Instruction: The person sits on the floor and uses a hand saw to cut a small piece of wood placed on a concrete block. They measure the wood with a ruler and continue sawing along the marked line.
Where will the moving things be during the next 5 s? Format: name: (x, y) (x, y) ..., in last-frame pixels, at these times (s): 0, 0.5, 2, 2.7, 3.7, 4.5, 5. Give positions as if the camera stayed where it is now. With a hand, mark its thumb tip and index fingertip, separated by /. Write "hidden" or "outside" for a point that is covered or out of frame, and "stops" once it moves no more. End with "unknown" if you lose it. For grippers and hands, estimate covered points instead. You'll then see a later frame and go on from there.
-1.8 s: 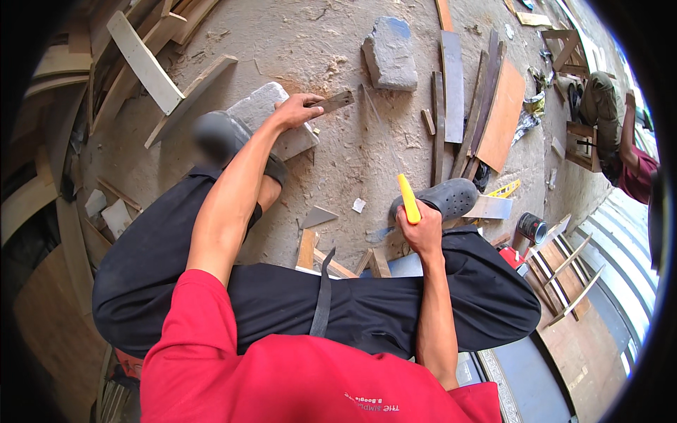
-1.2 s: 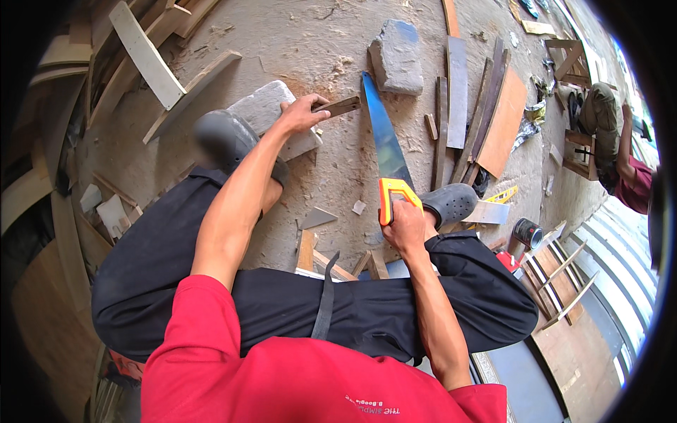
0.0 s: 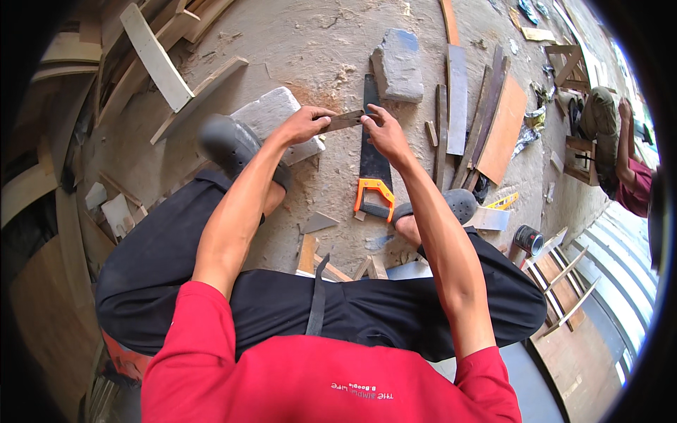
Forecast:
long dark wooden strip: (332, 123) (332, 126) (332, 128) (333, 128) (319, 110) (314, 121) (318, 115)
left hand: (328, 121)/(335, 118) (327, 122)/(334, 121) (331, 136)/(327, 126) (334, 140)/(328, 123) (328, 119)/(318, 105) (323, 125)/(318, 116) (323, 117)/(315, 109)
right hand: (363, 118)/(369, 109) (360, 111)/(359, 109) (359, 112)/(360, 109) (360, 114)/(361, 111) (367, 217)/(372, 205) (368, 212)/(370, 201) (366, 201)/(375, 195)

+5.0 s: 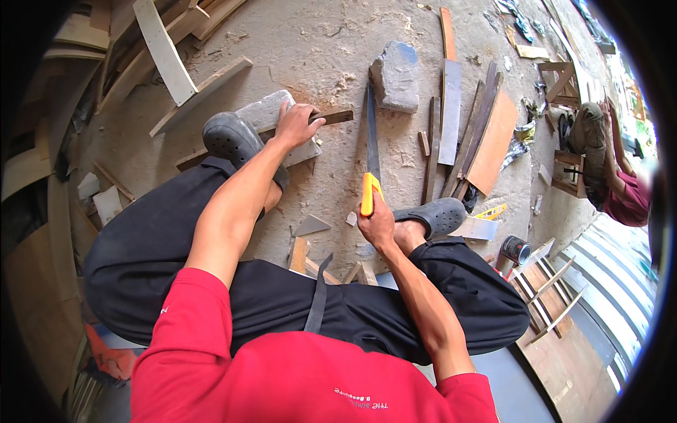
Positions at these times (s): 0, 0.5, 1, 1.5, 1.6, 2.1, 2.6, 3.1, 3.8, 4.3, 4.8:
hand saw with yellow-orange handle: (372, 157) (379, 147) (348, 158) (355, 162) (365, 158) (415, 140) (384, 147) (356, 164) (352, 162) (351, 150) (356, 161)
long dark wooden strip: (318, 119) (319, 127) (317, 117) (312, 117) (313, 116) (257, 79) (318, 120) stops
left hand: (323, 121)/(316, 113) (318, 124)/(314, 113) (324, 128)/(318, 110) (323, 123)/(313, 111) (324, 122)/(313, 111) (280, 59)/(268, 54) (321, 114)/(319, 109) (324, 118)/(318, 114) (322, 115)/(317, 110) (323, 120)/(318, 115) (322, 120)/(318, 116)
right hand: (360, 205)/(369, 199) (381, 189)/(382, 190) (351, 200)/(355, 203) (350, 199)/(356, 201) (357, 194)/(362, 197) (396, 175)/(396, 182) (375, 183)/(377, 186) (354, 199)/(358, 199) (343, 207)/(349, 203) (338, 191)/(344, 191) (344, 200)/(350, 203)

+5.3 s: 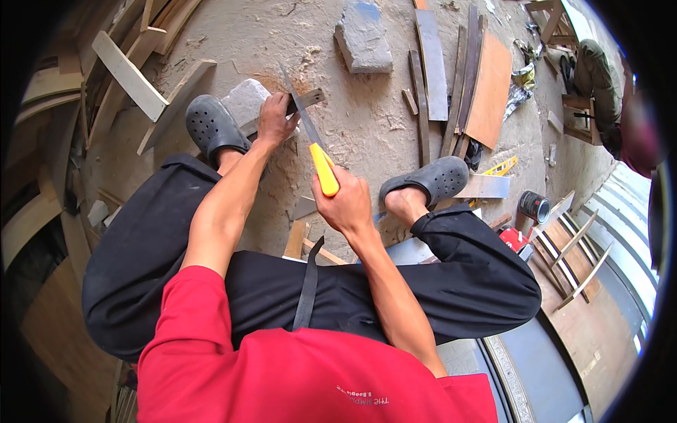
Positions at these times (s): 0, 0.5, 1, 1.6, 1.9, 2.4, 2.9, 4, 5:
hand saw with yellow-orange handle: (311, 132) (311, 132) (309, 129) (305, 123) (305, 120) (304, 119) (307, 120) (384, 157) (376, 148)
small dark wood offcut: hidden hidden hidden hidden hidden hidden hidden (309, 94) (283, 88)
left hand: (297, 114)/(291, 99) (297, 113)/(291, 99) (296, 111)/(289, 100) (294, 112)/(291, 101) (295, 112)/(291, 101) (294, 111)/(289, 101) (295, 112)/(288, 103) (314, 98)/(304, 89) (281, 68)/(291, 76)
right hand: (317, 177)/(326, 179) (318, 178)/(328, 183) (314, 174)/(323, 173) (311, 163)/(319, 165) (310, 162)/(319, 162) (308, 162)/(315, 158) (311, 164)/(318, 163) (395, 210)/(397, 215) (382, 194)/(385, 203)

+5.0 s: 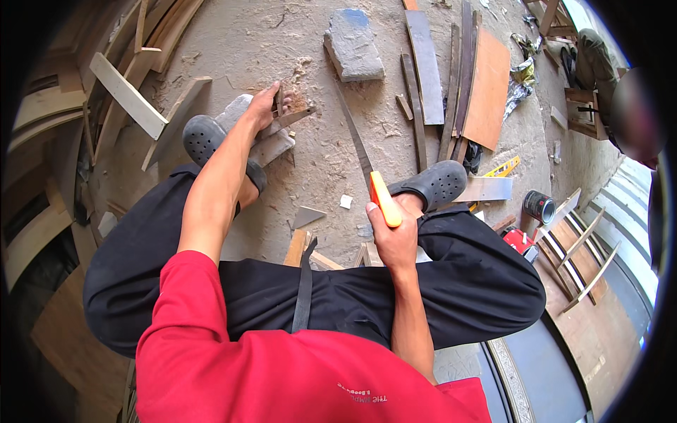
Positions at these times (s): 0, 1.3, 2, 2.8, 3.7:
hand saw with yellow-orange handle: (365, 161) (346, 169) (334, 171) (317, 166) (325, 170)
small dark wood offcut: (279, 100) (293, 64) stops
left hand: (277, 80)/(287, 88) (300, 125)/(301, 110) (294, 116)/(281, 100) (289, 105)/(282, 110) (288, 106)/(279, 109)
right hand: (372, 206)/(376, 214) (353, 210)/(361, 216) (341, 214)/(351, 215) (330, 215)/(338, 213) (342, 220)/(347, 216)

